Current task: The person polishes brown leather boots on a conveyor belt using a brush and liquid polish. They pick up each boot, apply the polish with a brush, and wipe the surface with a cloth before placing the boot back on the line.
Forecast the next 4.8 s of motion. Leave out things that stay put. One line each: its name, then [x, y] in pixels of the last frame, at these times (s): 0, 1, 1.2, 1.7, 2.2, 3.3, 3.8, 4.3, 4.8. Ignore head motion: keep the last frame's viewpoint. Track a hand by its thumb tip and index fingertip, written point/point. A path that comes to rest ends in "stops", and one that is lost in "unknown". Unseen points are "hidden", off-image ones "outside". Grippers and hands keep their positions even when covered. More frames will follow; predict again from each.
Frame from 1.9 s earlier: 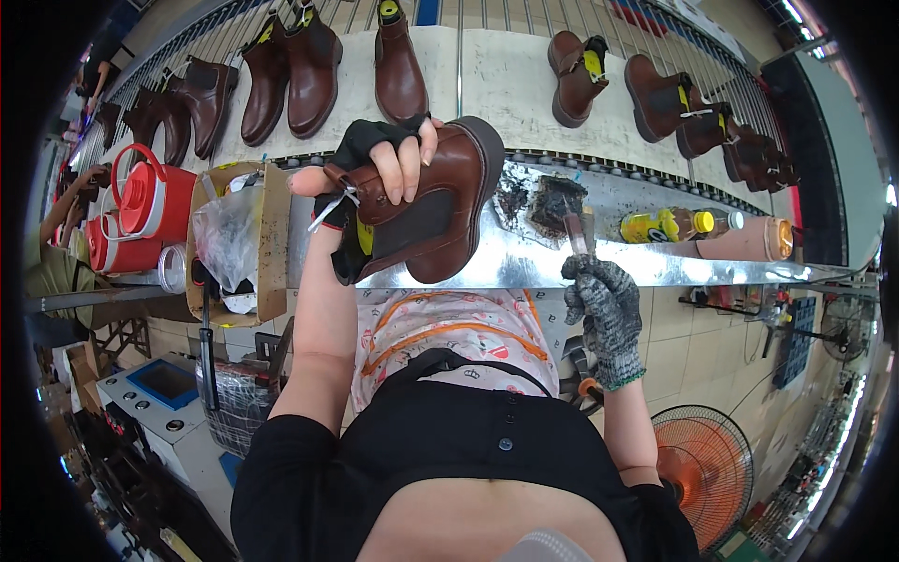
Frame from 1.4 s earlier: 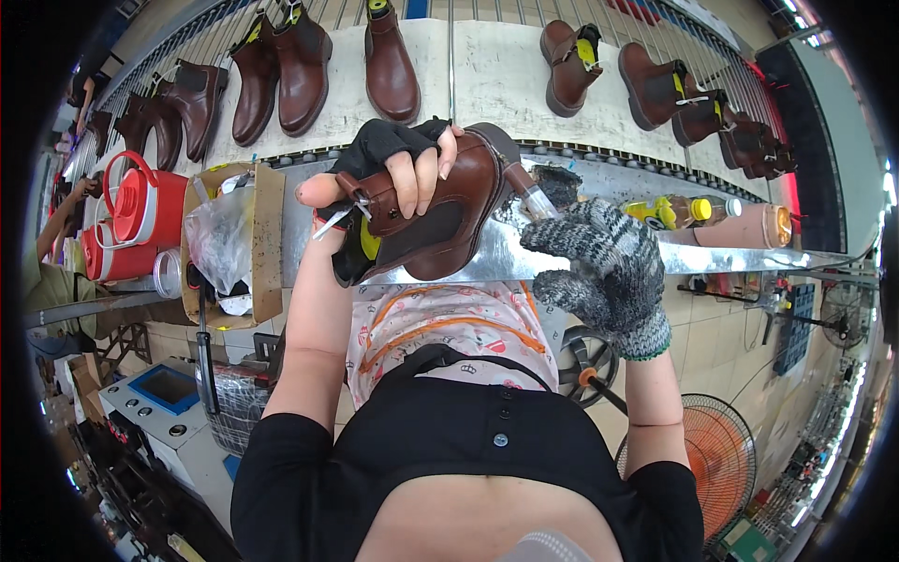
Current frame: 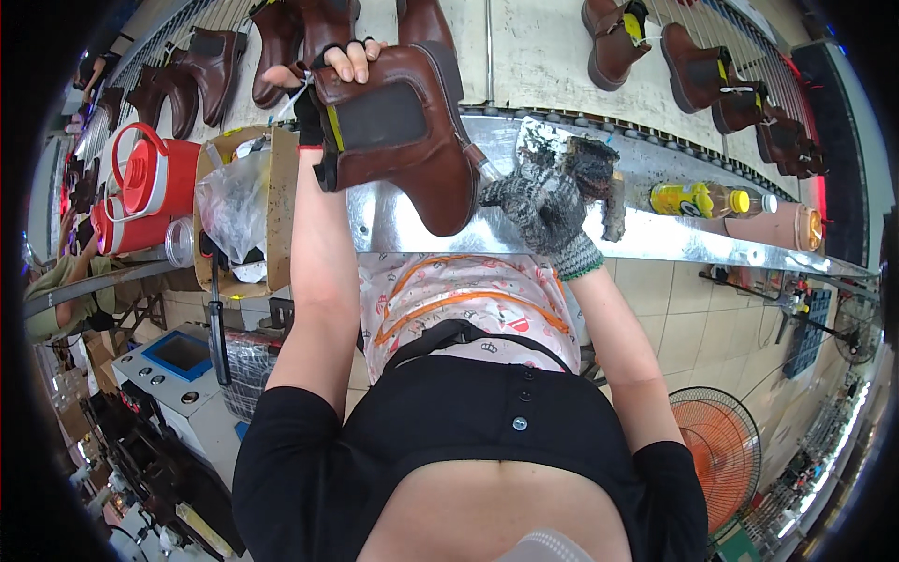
brown leather ankle boot: [400, 133] [413, 135] [422, 134] [421, 146] [442, 178] [460, 192] [478, 183] [477, 173] [482, 134]
clear syringe barrel: [482, 164] [500, 195] [514, 194] [539, 170] [535, 169] [523, 233] [552, 258] [552, 259] [593, 217]
white syringe plunger: hidden [528, 226] [541, 224] hidden hidden hidden hidden hidden [587, 241]
left hand: [257, 77]/[340, 78] [334, 57]/[340, 52] [334, 65]/[330, 63] [355, 113]/[315, 102] [411, 196]/[359, 171] [442, 265]/[431, 228] [453, 237]/[456, 220] [440, 211]/[452, 198] [434, 158]/[449, 143]
right hand: [498, 203]/[491, 191] [520, 209]/[508, 212] [534, 205]/[527, 205] [548, 191]/[557, 176] [552, 182]/[530, 184] [548, 241]/[532, 246] [565, 303]/[554, 297] [559, 313]/[557, 303] [570, 236]/[598, 214]

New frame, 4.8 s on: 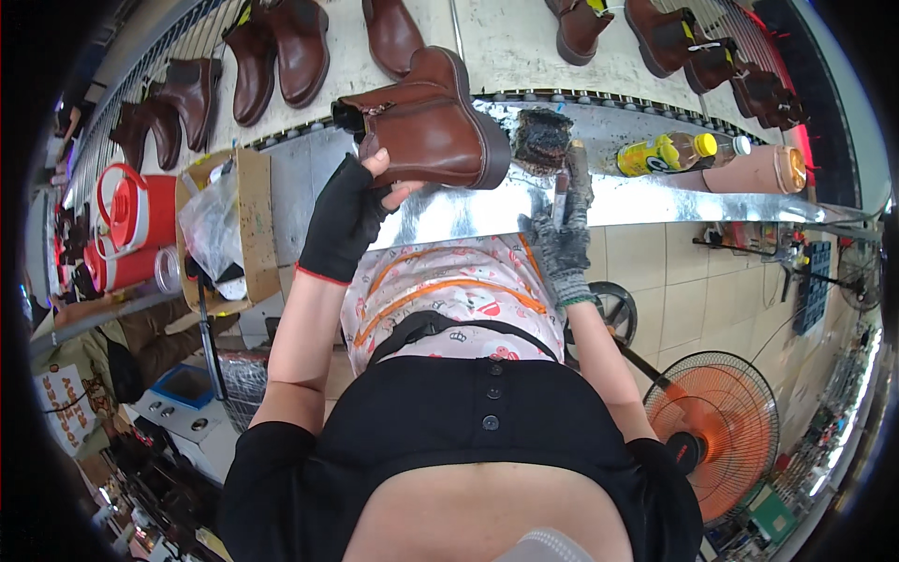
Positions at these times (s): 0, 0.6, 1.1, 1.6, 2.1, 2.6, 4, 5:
brown leather ankle boot: [428, 124] [512, 8] [531, 4] stops
clear syringe barrel: [560, 191] [546, 198] [550, 193] [539, 195] hidden hidden [366, 175] [423, 165]
white syringe plunger: [558, 216] [545, 225] [547, 217] [541, 223] hidden hidden [501, 172] hidden
yellow-labelled bottle of brown polish: [662, 155] [662, 155] [662, 155] [662, 155] [662, 155] [662, 155] [662, 155] [507, 230]
yellow bottle cap: [705, 145] [705, 145] [705, 145] [705, 145] [705, 145] [705, 145] [705, 145] [488, 171]
left hand: [378, 154]/[395, 138] [517, 0]/[512, 4] [501, 94]/[489, 74] [472, 178]/[453, 144] [473, 215]/[478, 196] [446, 262]/[450, 203] [396, 172]/[387, 180] [489, 201]/[521, 172]
right hand: [540, 213]/[565, 187] [525, 217]/[535, 202] [528, 212]/[538, 201] [517, 225]/[550, 195] [534, 226]/[528, 159] [587, 294]/[576, 273] [669, 172]/[706, 183] [497, 273]/[494, 178]

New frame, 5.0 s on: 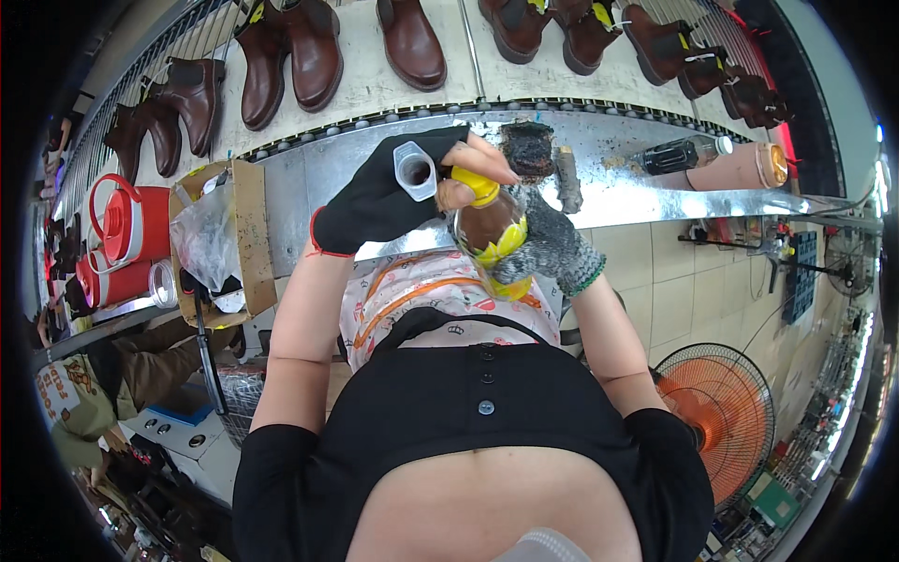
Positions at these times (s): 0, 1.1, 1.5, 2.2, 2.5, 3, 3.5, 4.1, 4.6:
clear syringe barrel: [416, 171] [486, 191] [488, 190] [488, 187] [489, 187] [490, 188] [492, 185] [492, 171] [405, 137]
yellow-labelled bottle of brown polish: [493, 232] [544, 175] [540, 171] [536, 163] [535, 165] [533, 167] [531, 166] [529, 170] [517, 173]
yellow bottle cap: [473, 178] hidden hidden hidden hidden hidden hidden hidden [461, 136]
left hand: [477, 202]/[504, 175] [498, 211]/[514, 153] [499, 208]/[515, 150] [500, 200]/[515, 143] [504, 206]/[510, 156] [507, 207]/[513, 155] [505, 198]/[517, 142] [497, 196]/[511, 129] [473, 153]/[465, 93]
right hand: [485, 272]/[480, 183] [550, 193]/[543, 128] [555, 182]/[543, 122] [559, 175]/[544, 114] [561, 177]/[544, 115] [563, 177]/[534, 115] [560, 180]/[538, 115] [543, 199]/[531, 129] [504, 212]/[523, 140]

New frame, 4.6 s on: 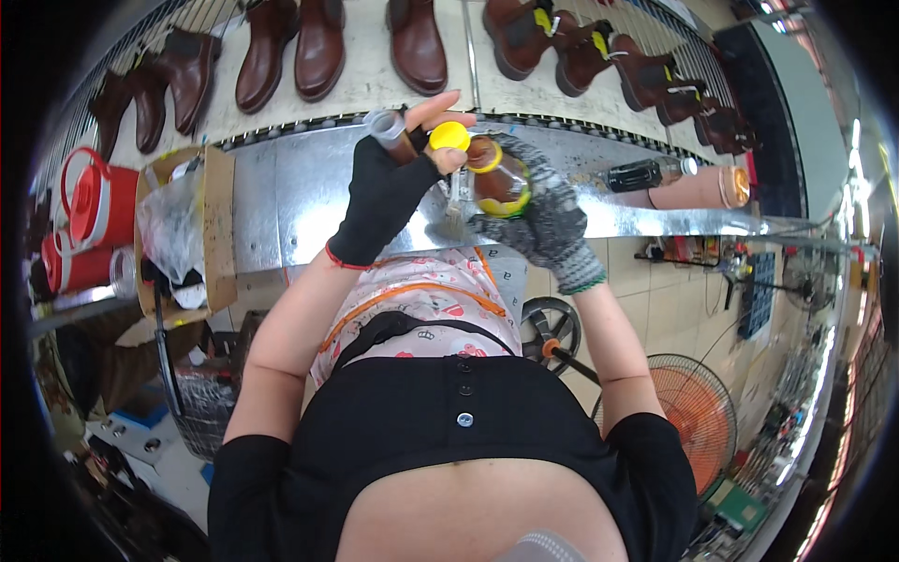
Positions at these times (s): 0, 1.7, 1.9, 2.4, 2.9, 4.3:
clear syringe barrel: [392, 135] [273, 180] [285, 175] [328, 157] [447, 164] [510, 198]
white syringe plunger: [458, 194] [458, 194] [458, 194] [459, 177] [516, 206] hidden
yellow-labelled bottle of brown polish: [499, 180] [627, 180] [617, 180] stops
yellow bottle cap: [449, 139] [673, 173] [660, 174] stops
left hand: [459, 157]/[455, 98] [315, 170]/[324, 142] [329, 164]/[338, 135] [372, 142]/[388, 119] [457, 174]/[448, 164] [511, 168]/[529, 115]
right hand: [478, 218]/[502, 150] [617, 167]/[657, 173] [608, 172]/[651, 174] [436, 225]/[446, 202] [517, 221]/[518, 207] [492, 232]/[499, 219]

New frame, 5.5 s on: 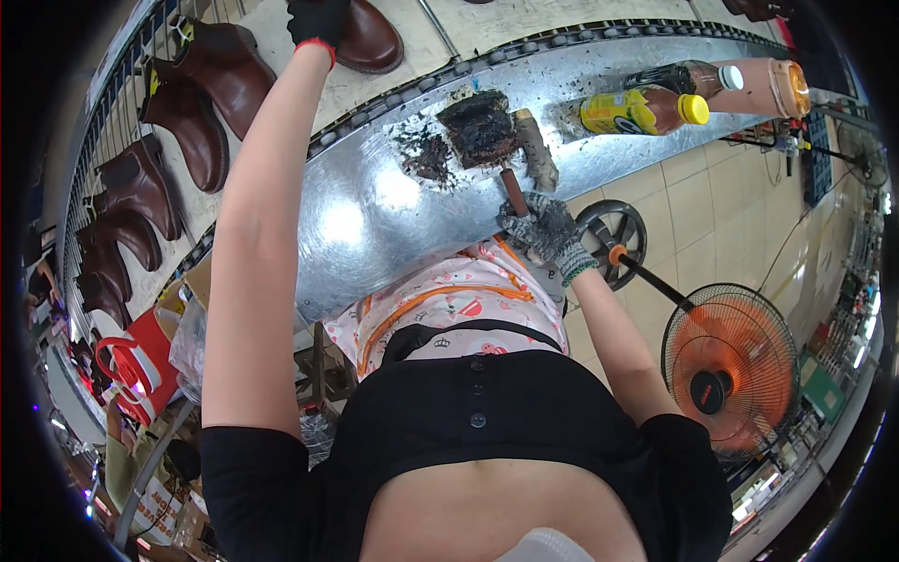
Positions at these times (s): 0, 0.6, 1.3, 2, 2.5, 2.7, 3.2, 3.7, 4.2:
brown leather ankle boot: [358, 31] [327, 26] [278, 211] [305, 227] [304, 228] [305, 231] [307, 226] [309, 225] [304, 237]
clear syringe barrel: [514, 192] [510, 190] [511, 189] [512, 178] [504, 174] [508, 174] [515, 174] [510, 173] [501, 182]
left hand: outside/[302, 1] [323, 4]/[287, 8] [286, 240]/[276, 205] [334, 238]/[294, 220] [337, 236]/[300, 222] [337, 236]/[301, 222] [338, 233]/[302, 218] [206, 182]/[248, 135] [198, 157]/[265, 160]
right hand: [503, 220]/[510, 211] [501, 218]/[508, 210] [506, 222]/[518, 209] [526, 213]/[544, 183] [510, 204]/[526, 173] [518, 205]/[534, 174] [524, 204]/[537, 175] [520, 207]/[533, 179] [511, 209]/[515, 173]

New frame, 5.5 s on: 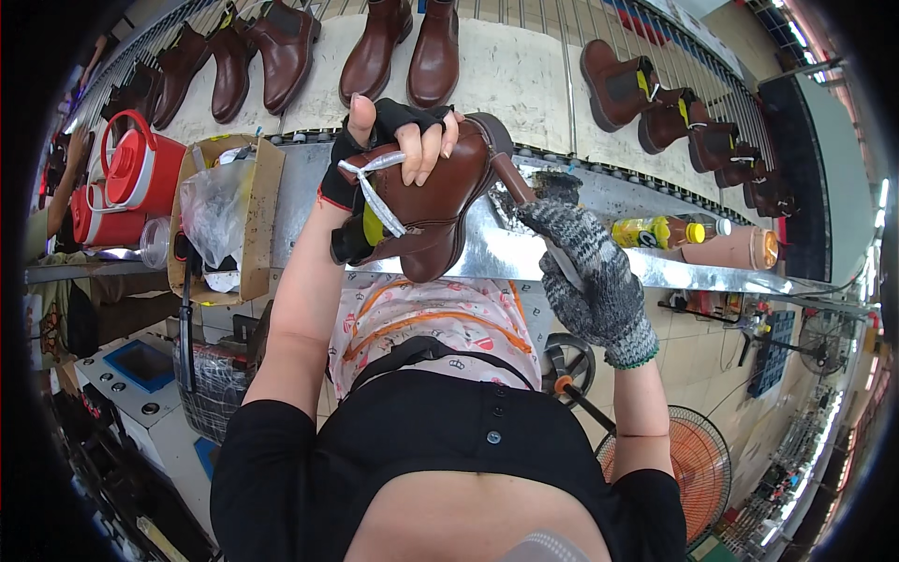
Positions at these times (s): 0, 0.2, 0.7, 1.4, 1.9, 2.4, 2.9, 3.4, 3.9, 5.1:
brown leather ankle boot: [426, 197] [425, 195] [421, 186] [383, 170] [376, 167] [371, 168] [363, 169] [364, 168] [366, 168] [396, 163]
clear syringe barrel: [513, 180] [514, 178] [507, 170] [442, 171] [436, 190] [453, 217] [570, 223] [535, 224] [440, 214] [481, 232]
white syringe plunger: [563, 263] [564, 258] [557, 246] [477, 228] [475, 243] [499, 259] [559, 288] [538, 289] [480, 262] [518, 275]
left hand: [349, 98]/[395, 181] [350, 96]/[390, 179] [341, 89]/[390, 166] [296, 80]/[336, 123] [294, 83]/[334, 112] [285, 87]/[325, 109] [270, 90]/[309, 107] [276, 93]/[314, 108] [278, 93]/[316, 104] [307, 87]/[322, 86]
right hand: [561, 258]/[531, 216] [558, 261]/[534, 211] [557, 276]/[531, 205] [479, 239]/[455, 202] [468, 244]/[453, 215] [493, 252]/[473, 234] [568, 254]/[576, 237] [536, 266]/[544, 245] [482, 270]/[456, 235] [542, 236]/[499, 239]

